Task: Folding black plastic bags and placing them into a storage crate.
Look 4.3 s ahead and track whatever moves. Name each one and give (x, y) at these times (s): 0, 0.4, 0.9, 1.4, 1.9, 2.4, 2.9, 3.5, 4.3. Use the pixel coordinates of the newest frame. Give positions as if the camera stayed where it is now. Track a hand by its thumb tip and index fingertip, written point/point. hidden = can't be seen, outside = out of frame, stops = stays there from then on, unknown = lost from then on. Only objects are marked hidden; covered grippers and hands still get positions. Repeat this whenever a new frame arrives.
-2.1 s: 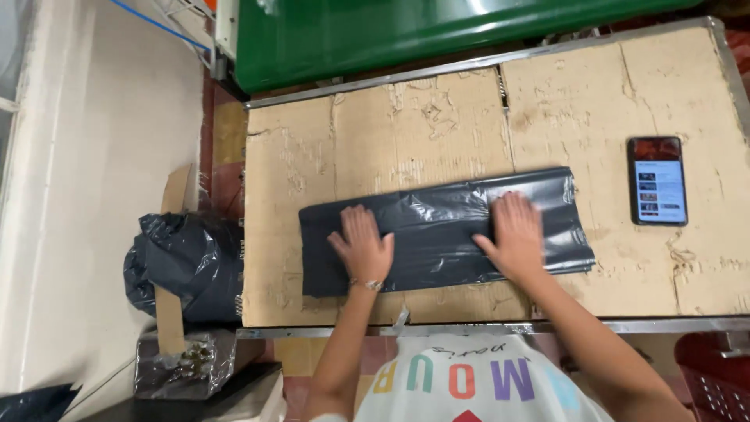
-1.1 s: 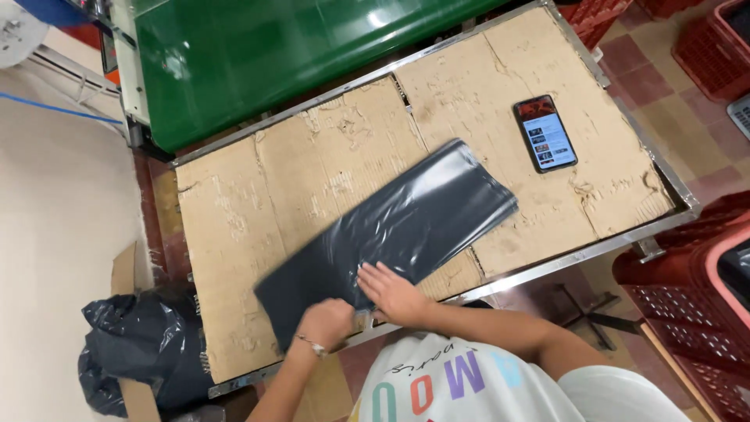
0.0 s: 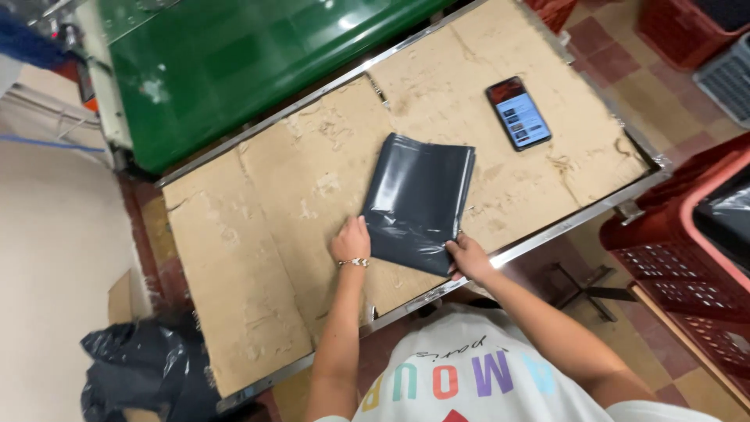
black plastic bag bundle: (418, 202) (419, 199) (645, 243) outside outside outside outside hidden hidden
left hand: (361, 217)/(357, 228) (381, 185)/(368, 180) (601, 261)/(613, 254) outside outside outside (639, 327)/(625, 308) (395, 295)/(390, 284) (314, 232)/(313, 235)
right hand: (447, 242)/(447, 248) (440, 244)/(445, 241) (632, 232)/(632, 220) outside outside outside outside (446, 196)/(452, 173) (433, 194)/(442, 166)

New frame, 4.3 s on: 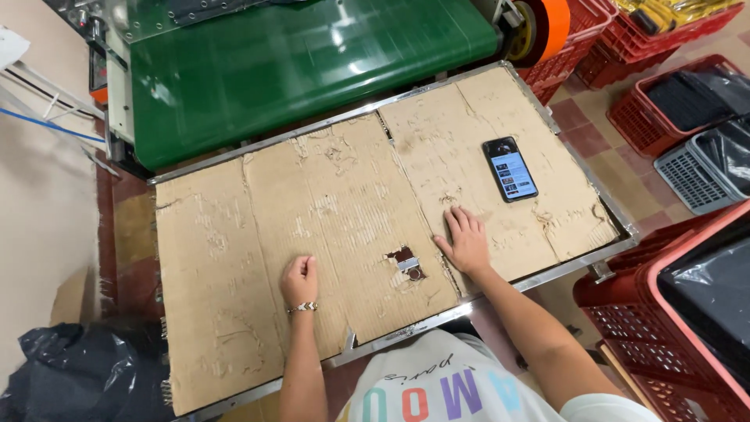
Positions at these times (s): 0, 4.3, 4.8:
left hand: (311, 258)/(310, 261) (308, 267)/(303, 276) (307, 261)/(301, 272)

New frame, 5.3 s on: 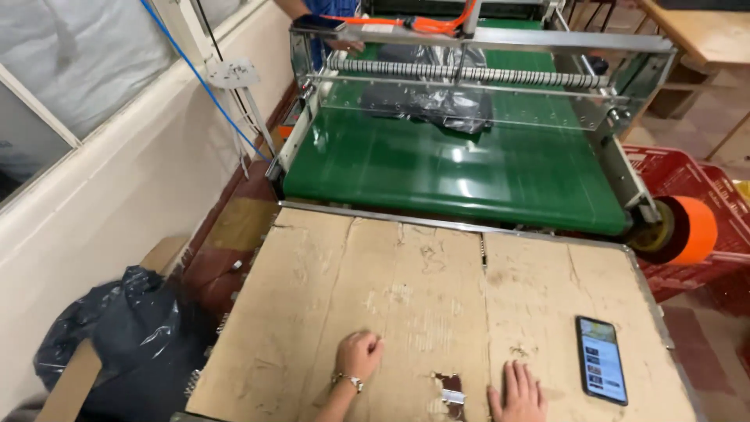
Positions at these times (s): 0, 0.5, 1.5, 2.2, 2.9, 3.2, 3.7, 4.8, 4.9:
right hand: (489, 386)/(509, 360) (494, 390)/(513, 365) (481, 378)/(514, 373) (468, 365)/(493, 329) (470, 366)/(491, 332) stops

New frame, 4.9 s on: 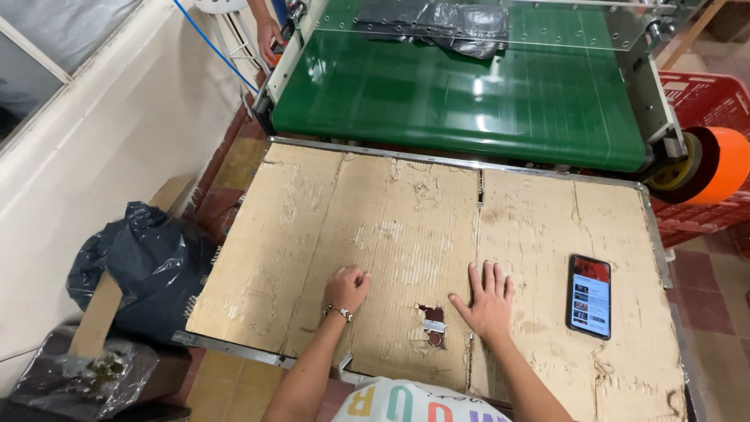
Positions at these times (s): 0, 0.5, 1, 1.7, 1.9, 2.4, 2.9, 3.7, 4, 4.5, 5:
black plastic bag bundle: (434, 25) (434, 25) (434, 25) (434, 25) (434, 25) (434, 25) (434, 25) (434, 25) (434, 25) (434, 25) (422, 63)
left hand: (367, 275)/(358, 283) (368, 275)/(358, 284) (366, 275)/(357, 284) (367, 274)/(357, 284) (368, 275)/(357, 285) (367, 274)/(357, 285) (367, 275)/(356, 284) (366, 272)/(357, 282) (390, 241)/(389, 249) (403, 170)/(412, 177) (387, 148)/(402, 149)

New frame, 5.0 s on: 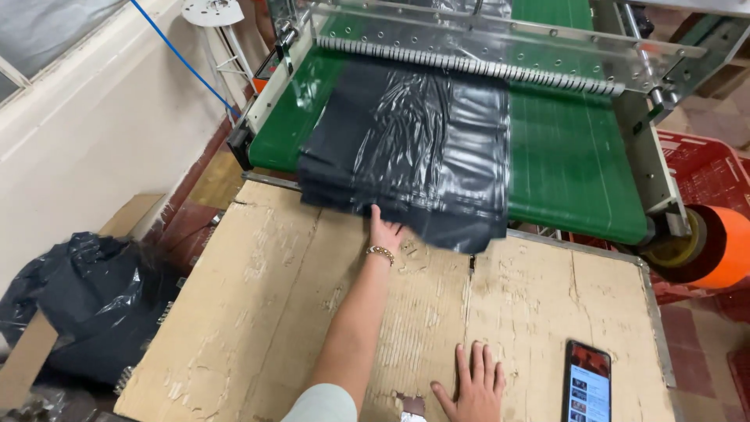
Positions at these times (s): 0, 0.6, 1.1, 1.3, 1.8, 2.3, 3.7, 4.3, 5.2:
black plastic bag bundle: (416, 129) (402, 225) outside (383, 315) (414, 299) (395, 313) (413, 278) (447, 230) (453, 210)
left hand: (372, 205)/(389, 203) (341, 270)/(348, 271) (346, 254)/(327, 210) (358, 197)/(344, 144) (273, 323)/(257, 334) (256, 340)/(251, 337) (367, 242)/(369, 227) (371, 159)/(373, 157) (403, 263)/(408, 248)
right hand: (432, 384)/(460, 346) (495, 319)/(538, 297) outside (585, 370)/(581, 368) (509, 380)/(523, 376) (502, 398)/(515, 386) (387, 291)/(398, 261) (388, 279)/(398, 253) (377, 312)/(373, 279)

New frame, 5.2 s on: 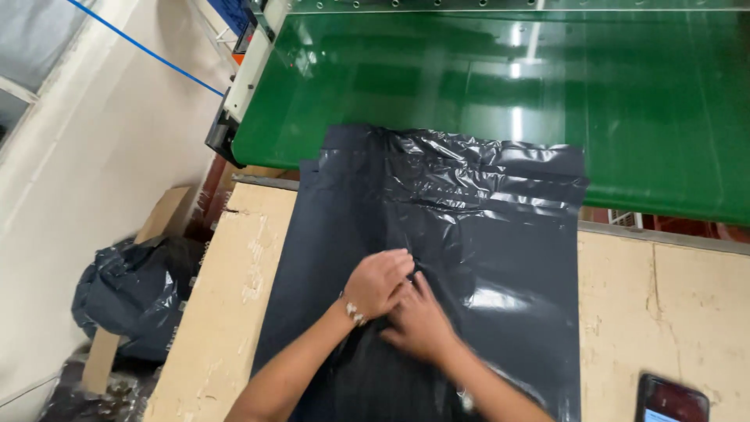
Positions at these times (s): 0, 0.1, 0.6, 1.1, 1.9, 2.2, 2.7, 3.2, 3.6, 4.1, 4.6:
black plastic bag bundle: (428, 287) (426, 283) (426, 296) (427, 358) (414, 383) (418, 384) (415, 379) outside (403, 410) (406, 414) (403, 407)
left hand: (407, 285)/(415, 264) (388, 303)/(392, 268) (387, 288)/(390, 254) (325, 270)/(322, 240) (377, 298)/(368, 257) (335, 261)/(331, 234) (306, 249)/(303, 243) (222, 402)/(229, 395) outside outside/(301, 388) (390, 405)/(384, 351)
right hand: (385, 336)/(378, 297) (421, 296)/(419, 263) (540, 223)/(548, 218) (545, 320)/(539, 312) (448, 316)/(459, 272) (493, 302)/(506, 266) (527, 281)/(529, 269) outside outside outside (384, 381)/(400, 345)

